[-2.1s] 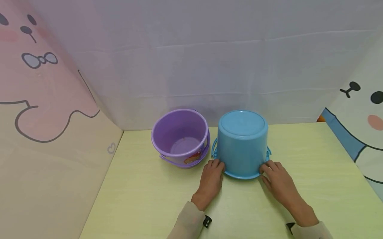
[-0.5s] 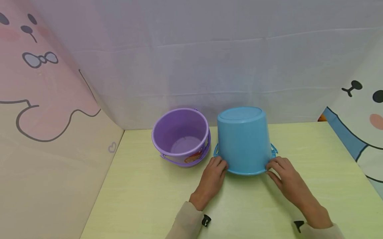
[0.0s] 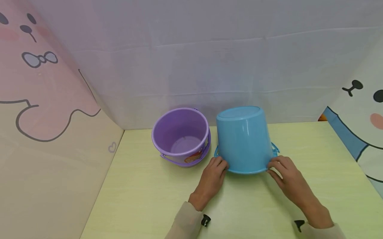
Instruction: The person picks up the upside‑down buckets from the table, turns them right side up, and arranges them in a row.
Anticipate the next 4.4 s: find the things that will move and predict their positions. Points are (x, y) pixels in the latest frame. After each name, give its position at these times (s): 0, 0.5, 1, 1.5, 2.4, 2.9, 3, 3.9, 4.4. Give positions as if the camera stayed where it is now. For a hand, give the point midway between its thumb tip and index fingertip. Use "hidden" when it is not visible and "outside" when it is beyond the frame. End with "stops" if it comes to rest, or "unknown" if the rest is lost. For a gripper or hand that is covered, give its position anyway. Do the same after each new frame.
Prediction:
left hand: (226, 169) (226, 168) (227, 166) (226, 165) (226, 163) (226, 161) stops
right hand: (267, 171) (268, 170) (271, 166) (273, 163) (273, 157) (273, 154) (273, 153) (272, 150) (283, 153)

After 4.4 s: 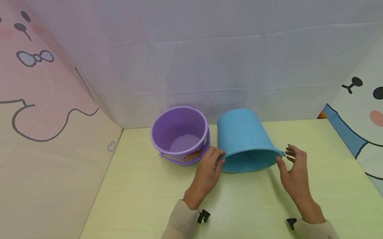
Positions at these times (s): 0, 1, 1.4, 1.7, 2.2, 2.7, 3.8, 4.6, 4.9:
blue plastic bucket: (247, 141) (246, 142) (246, 143) (247, 144) (247, 146) (248, 147) stops
left hand: (225, 158) (224, 158) (223, 157) (223, 157) (222, 155) (222, 155) (218, 153) (216, 149) (215, 147)
right hand: (282, 152) (274, 160) (276, 160) (277, 160) (279, 160) (278, 160) (284, 157) (283, 149) (284, 147)

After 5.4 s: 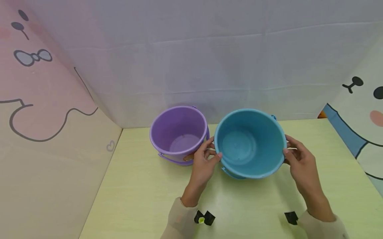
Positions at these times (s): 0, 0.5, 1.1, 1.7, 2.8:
blue plastic bucket: (250, 144) (248, 142) (246, 139) (244, 137) (244, 135)
left hand: (218, 146) (217, 144) (217, 140) (214, 136) (216, 134)
right hand: (285, 141) (281, 140) (279, 135) (276, 131) unknown

